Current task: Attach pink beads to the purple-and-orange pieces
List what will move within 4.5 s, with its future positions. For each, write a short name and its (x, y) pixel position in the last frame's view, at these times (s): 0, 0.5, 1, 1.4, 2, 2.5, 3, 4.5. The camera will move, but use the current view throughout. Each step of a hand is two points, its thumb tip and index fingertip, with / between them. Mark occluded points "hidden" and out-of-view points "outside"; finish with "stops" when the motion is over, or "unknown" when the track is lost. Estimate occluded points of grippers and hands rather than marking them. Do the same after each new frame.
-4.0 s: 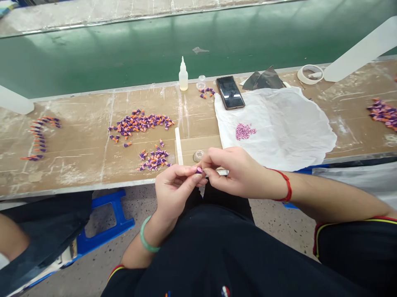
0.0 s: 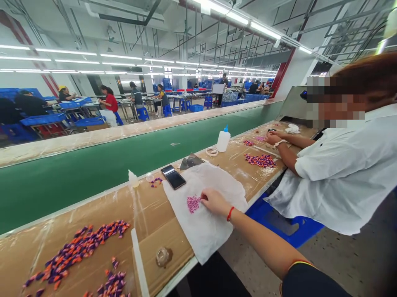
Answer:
purple-and-orange piece: hidden hidden outside (176, 288) (201, 234) (188, 242) (182, 249) outside
right hand: (198, 201)/(198, 195) (197, 202)/(197, 196) (200, 197)/(200, 202) (210, 201)/(211, 206) (203, 229)/(209, 234) (200, 228)/(200, 231) (196, 242)/(199, 250) (155, 268)/(159, 266)

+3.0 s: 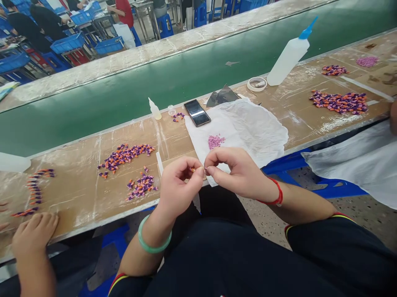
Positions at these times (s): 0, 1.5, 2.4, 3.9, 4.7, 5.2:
purple-and-orange piece: (194, 171) (154, 195) (164, 201) (147, 184) hidden hidden
purple-and-orange piece: hidden hidden hidden hidden (149, 154) (155, 160)
left hand: (205, 168)/(202, 175) (156, 197)/(154, 195) (168, 205)/(159, 206) (152, 184)/(153, 185) (149, 157)/(149, 153) (158, 163)/(155, 162)
right hand: (209, 168)/(210, 175) (171, 178)/(174, 178) (171, 200)/(174, 205) (193, 163)/(198, 168) (214, 148)/(215, 154) (230, 144)/(228, 146)

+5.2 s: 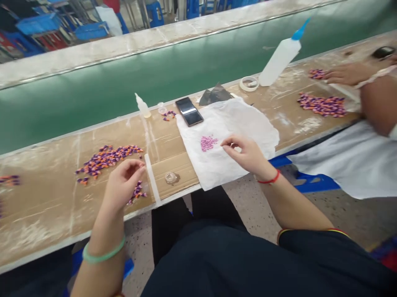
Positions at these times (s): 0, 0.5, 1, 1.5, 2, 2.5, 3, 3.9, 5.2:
purple-and-orange piece: (143, 165) (159, 195) (162, 200) (165, 202) (197, 186) (192, 193) (179, 196) (156, 200) (150, 225)
left hand: (147, 168)/(144, 168) (158, 193)/(157, 197) (160, 199)/(162, 199) (164, 200)/(165, 203) (200, 175)/(201, 176) (196, 190)/(193, 191) (188, 194)/(191, 200) (159, 196)/(158, 200) (151, 233)/(147, 228)
right hand: (224, 147)/(222, 148) (210, 152)/(208, 155) (209, 152)/(206, 155) (206, 153)/(207, 156) (200, 173)/(202, 177) (198, 181)/(197, 191) (192, 188)/(197, 196) (178, 181)/(182, 184) (158, 222)/(163, 220)

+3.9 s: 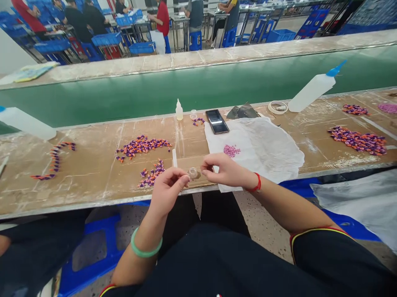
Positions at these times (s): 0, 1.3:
purple-and-orange piece: (188, 179) (186, 191)
left hand: (193, 175)/(188, 180) (190, 195)/(184, 193)
right hand: (204, 171)/(207, 175) (193, 190)/(196, 191)

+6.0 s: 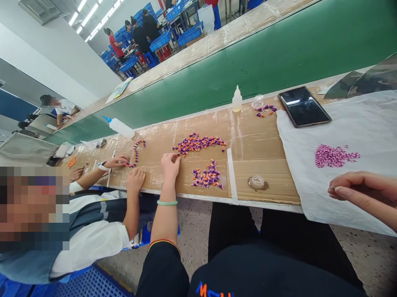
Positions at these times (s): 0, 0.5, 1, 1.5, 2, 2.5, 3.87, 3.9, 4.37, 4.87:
purple-and-orange piece: (179, 155) (177, 151) (222, 182) (232, 189) (238, 189) (237, 190) (300, 215) (298, 216) (294, 220) (289, 224)
left hand: (179, 157)/(178, 157) (179, 151)/(179, 153) (225, 183)/(220, 182) (235, 189)/(230, 188) (239, 188)/(235, 188) (239, 188)/(234, 189) (306, 207)/(303, 192) (306, 207)/(302, 192) (302, 208)/(303, 205) (304, 221)/(293, 213)

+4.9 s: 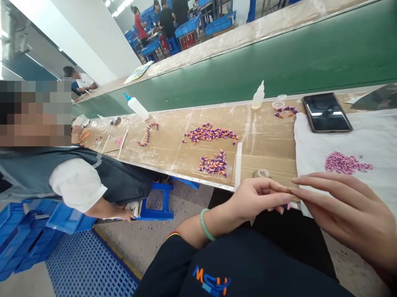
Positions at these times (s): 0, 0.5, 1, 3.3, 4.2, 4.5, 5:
purple-and-orange piece: (288, 205) (288, 203) hidden (226, 193) (269, 192) (276, 193) (287, 194)
left hand: (303, 200)/(293, 199) (307, 199)/(291, 197) (282, 197)/(280, 203) (228, 188)/(223, 191) (280, 184)/(269, 188) (297, 186)/(271, 191) (280, 188)/(280, 197)
right hand: (300, 195)/(285, 197) (294, 192)/(292, 194) (281, 194)/(280, 196) unknown

